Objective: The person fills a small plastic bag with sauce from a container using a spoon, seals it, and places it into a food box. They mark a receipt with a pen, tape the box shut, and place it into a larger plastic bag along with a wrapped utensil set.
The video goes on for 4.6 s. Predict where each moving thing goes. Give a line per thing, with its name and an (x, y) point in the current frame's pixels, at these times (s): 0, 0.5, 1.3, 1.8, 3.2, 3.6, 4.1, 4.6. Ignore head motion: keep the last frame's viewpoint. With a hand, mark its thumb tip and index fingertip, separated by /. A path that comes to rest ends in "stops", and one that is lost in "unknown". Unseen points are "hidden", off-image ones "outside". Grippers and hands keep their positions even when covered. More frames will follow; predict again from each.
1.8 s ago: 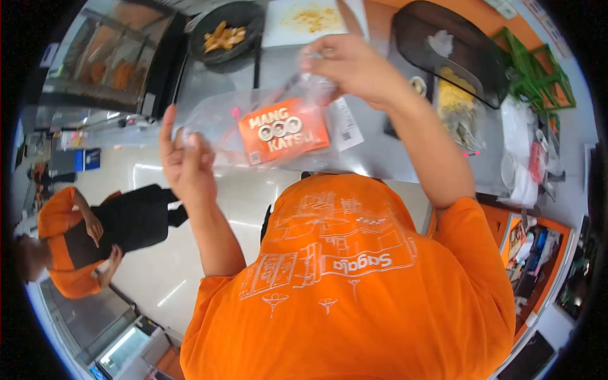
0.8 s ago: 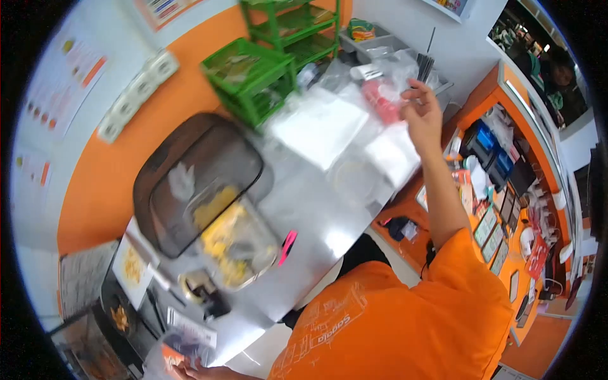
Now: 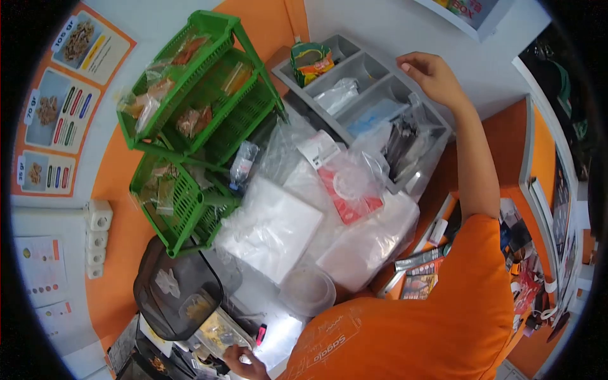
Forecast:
wrapped black utensil set: hidden hidden hidden hidden (227, 237) (218, 359) (199, 366) outside
bunch of wrapped black utensils: hidden hidden hidden (384, 106) (237, 172) (216, 270) (200, 282) (197, 295)
blue-printed plastic packet: (373, 119) (373, 119) (373, 119) (362, 105) hidden hidden hidden hidden
left hand: (240, 352)/(232, 346) (250, 323)/(242, 320) (250, 312)/(245, 312) (251, 304)/(249, 306) (256, 258)/(204, 225) (218, 353)/(214, 316) (216, 368)/(219, 337) outside/(222, 348)
right hand: (402, 66)/(398, 60) (319, 54)/(314, 48) (361, 60)/(358, 57) (375, 86)/(371, 81) (219, 211)/(187, 168) (206, 378)/(152, 329) outside/(143, 356) outside

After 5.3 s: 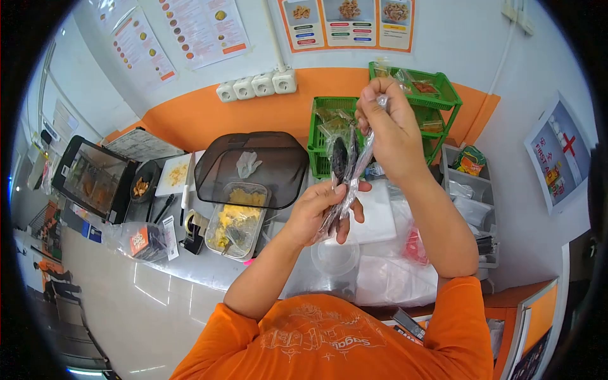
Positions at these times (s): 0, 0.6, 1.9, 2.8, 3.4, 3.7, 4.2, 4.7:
clear plastic carrier bag: (136, 240) (136, 240) (136, 240) (139, 246) (142, 239) (141, 239) (138, 237) (154, 235)
wrapped black utensil set: (366, 152) (361, 151) (341, 190) (107, 248) hidden hidden hidden hidden
left hand: (340, 183)/(363, 186) (351, 195)/(358, 201) (178, 265)/(169, 246) (107, 246)/(106, 241) (105, 244)/(102, 236) (101, 242)/(98, 233) (106, 249)/(103, 239) (106, 252)/(103, 242)
right hand: (365, 91)/(363, 94) (348, 100)/(356, 99) (343, 170)/(344, 139) (106, 246)/(105, 242) (123, 241)/(125, 232) (121, 224)/(118, 223) (121, 228)/(112, 220) (148, 248)/(149, 242)

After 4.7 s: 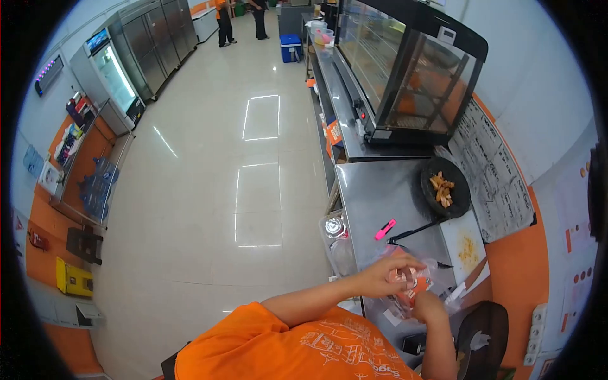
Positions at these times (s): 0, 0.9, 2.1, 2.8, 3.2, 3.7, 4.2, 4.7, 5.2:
orange Mang Katsu food box: (410, 285) (409, 280) (398, 268) (396, 276) (392, 270) (394, 261) (402, 274) (422, 233) (404, 231)
clear plastic carrier bag: (414, 285) (413, 285) (412, 281) (410, 283) (402, 279) (398, 270) (406, 281) (431, 231) (427, 246)
left hand: (410, 285)/(424, 265) (409, 285)/(424, 268) (438, 305)/(461, 254) (412, 296)/(437, 266) (414, 294)/(430, 277) (418, 280)/(425, 262) (418, 283)/(433, 271) (439, 200)/(442, 200) (442, 199)/(434, 197)
right hand: (411, 314)/(418, 310) (400, 316)/(407, 311) (429, 270)/(451, 258) (422, 274)/(443, 264) (429, 266)/(447, 260) (424, 265)/(429, 263) (448, 260)/(452, 258) (468, 283)/(495, 263) (411, 276)/(454, 286)

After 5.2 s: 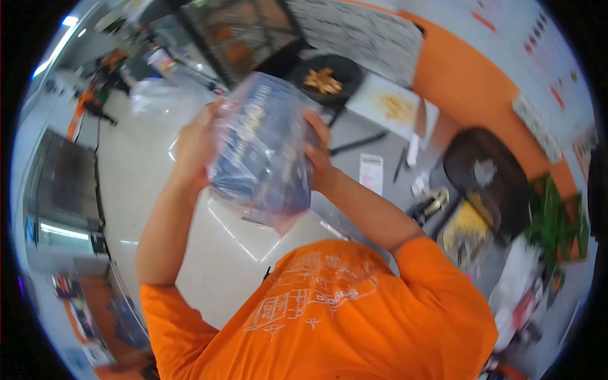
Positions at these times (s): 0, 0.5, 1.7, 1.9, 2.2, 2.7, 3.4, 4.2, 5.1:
orange Mang Katsu food box: (261, 147) (291, 180) (321, 181) (326, 183) (325, 181) (329, 185) (328, 189) (319, 199) (315, 194)
clear plastic carrier bag: (252, 145) (273, 184) (316, 179) (322, 180) (319, 180) (326, 182) (320, 187) (318, 189) (313, 191)
thin translucent tie strip: hidden hidden (481, 266) (480, 267) (481, 281) hidden hidden hidden hidden
left hand: (218, 107)/(226, 108) (269, 157)/(265, 150) (315, 163)/(309, 162) (323, 165)/(315, 160) (322, 164)/(312, 158) (329, 179)/(319, 159) (325, 180)/(319, 175) (321, 174)/(317, 176) (317, 176)/(312, 181)
right hand: (272, 178)/(297, 153) (319, 157)/(280, 161) (481, 275)/(484, 272) (480, 282)/(483, 273) (485, 294)/(493, 277) (515, 271)/(515, 272) (330, 197)/(332, 194) (327, 177)/(330, 173) (324, 179)/(327, 176)

